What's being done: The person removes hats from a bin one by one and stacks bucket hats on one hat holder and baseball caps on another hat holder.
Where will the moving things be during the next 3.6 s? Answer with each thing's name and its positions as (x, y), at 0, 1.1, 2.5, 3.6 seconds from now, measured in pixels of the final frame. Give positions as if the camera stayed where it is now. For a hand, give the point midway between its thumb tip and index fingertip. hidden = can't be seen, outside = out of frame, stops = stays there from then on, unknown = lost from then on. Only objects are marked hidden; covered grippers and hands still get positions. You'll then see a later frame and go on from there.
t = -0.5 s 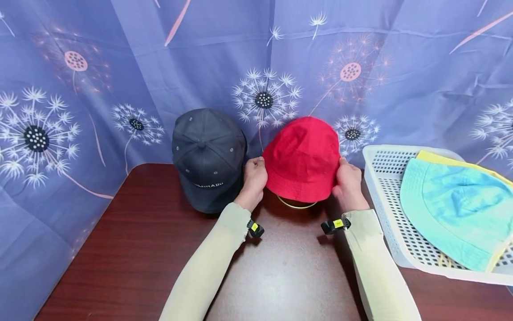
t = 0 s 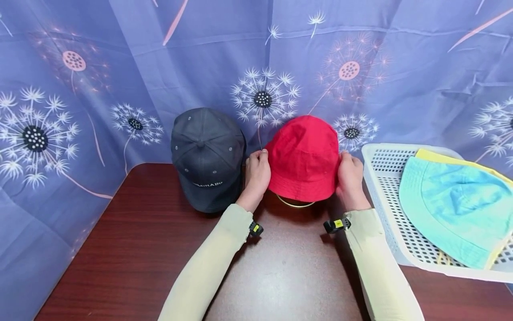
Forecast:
left hand: (266, 151) (289, 138) (345, 184) (390, 231)
right hand: (344, 155) (356, 128) (402, 124) (454, 130)

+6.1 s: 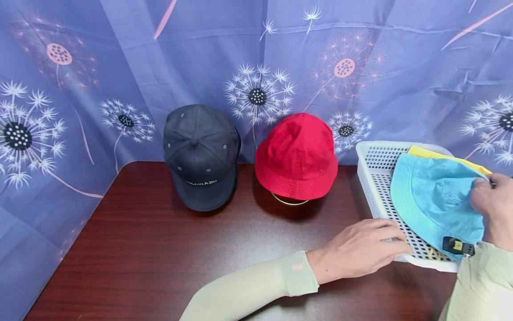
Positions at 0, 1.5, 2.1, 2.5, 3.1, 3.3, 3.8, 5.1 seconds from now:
light blue bucket hat: hidden (443, 189) (446, 181) (444, 178) (440, 173) (440, 172) (439, 165) (427, 156)
left hand: (406, 255) (405, 255) (405, 254) (404, 254) (405, 254) (405, 254) (396, 238) (344, 198)

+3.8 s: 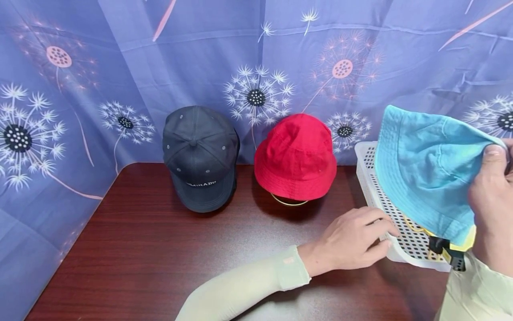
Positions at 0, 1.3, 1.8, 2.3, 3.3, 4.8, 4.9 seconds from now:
light blue bucket hat: (430, 166) (409, 158) (404, 158) (391, 153) (363, 150) (329, 139) (326, 138)
left hand: (395, 238) (342, 198) (325, 191) (320, 179) (323, 180) (296, 160) (294, 161)
right hand: (500, 145) (487, 139) (483, 137) (478, 136) (433, 131) (388, 134) (384, 134)

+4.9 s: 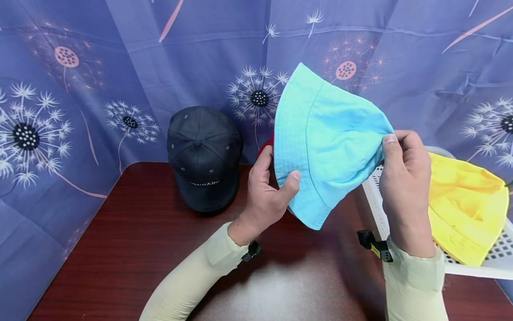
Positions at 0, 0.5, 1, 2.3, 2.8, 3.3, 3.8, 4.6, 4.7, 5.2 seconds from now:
light blue bucket hat: (329, 140) (320, 137) (313, 125) (336, 135) (335, 130) (343, 129) (341, 131) (322, 117) (323, 119) (319, 121)
left hand: (298, 162) (300, 177) (299, 185) (325, 202) (314, 190) (310, 184) (287, 161) (244, 136) (241, 135) (227, 123)
right hand: (387, 136) (390, 135) (326, 179) (333, 177) (326, 175) (324, 175) (330, 166) (381, 153) (387, 154) (416, 144)

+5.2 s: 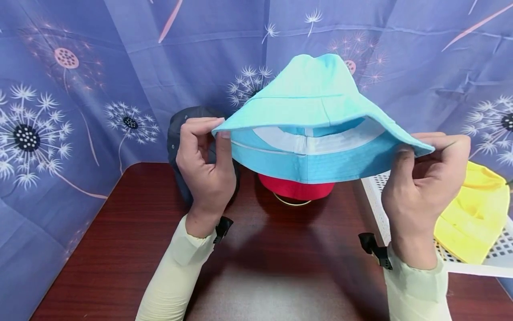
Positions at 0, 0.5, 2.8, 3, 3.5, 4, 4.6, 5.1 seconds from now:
light blue bucket hat: (318, 120) (323, 119) (325, 130) (322, 131) (313, 132) (311, 133) (311, 140) (307, 143)
left hand: (226, 123) (224, 120) (243, 123) (245, 120) (249, 121) (254, 124) (262, 131) (263, 139)
right hand: (416, 143) (426, 135) (395, 140) (391, 137) (378, 132) (370, 129) (363, 131) (356, 138)

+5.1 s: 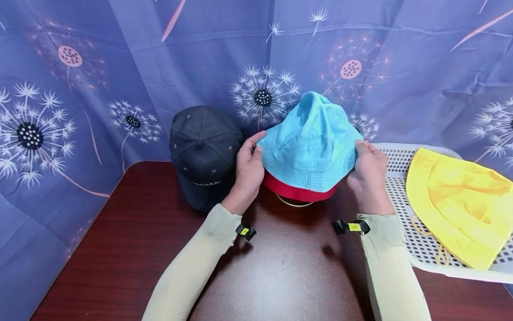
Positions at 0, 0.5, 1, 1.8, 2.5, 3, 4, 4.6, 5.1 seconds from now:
light blue bucket hat: (310, 144) (308, 147) (307, 150) (304, 155) stops
left hand: (266, 139) (266, 143) (266, 146) (266, 151) (267, 155) (267, 156) (269, 152) (270, 146) (279, 141)
right hand: (361, 139) (354, 143) (352, 148) (348, 154) (343, 158) (342, 157) (345, 157) (354, 147) (362, 139)

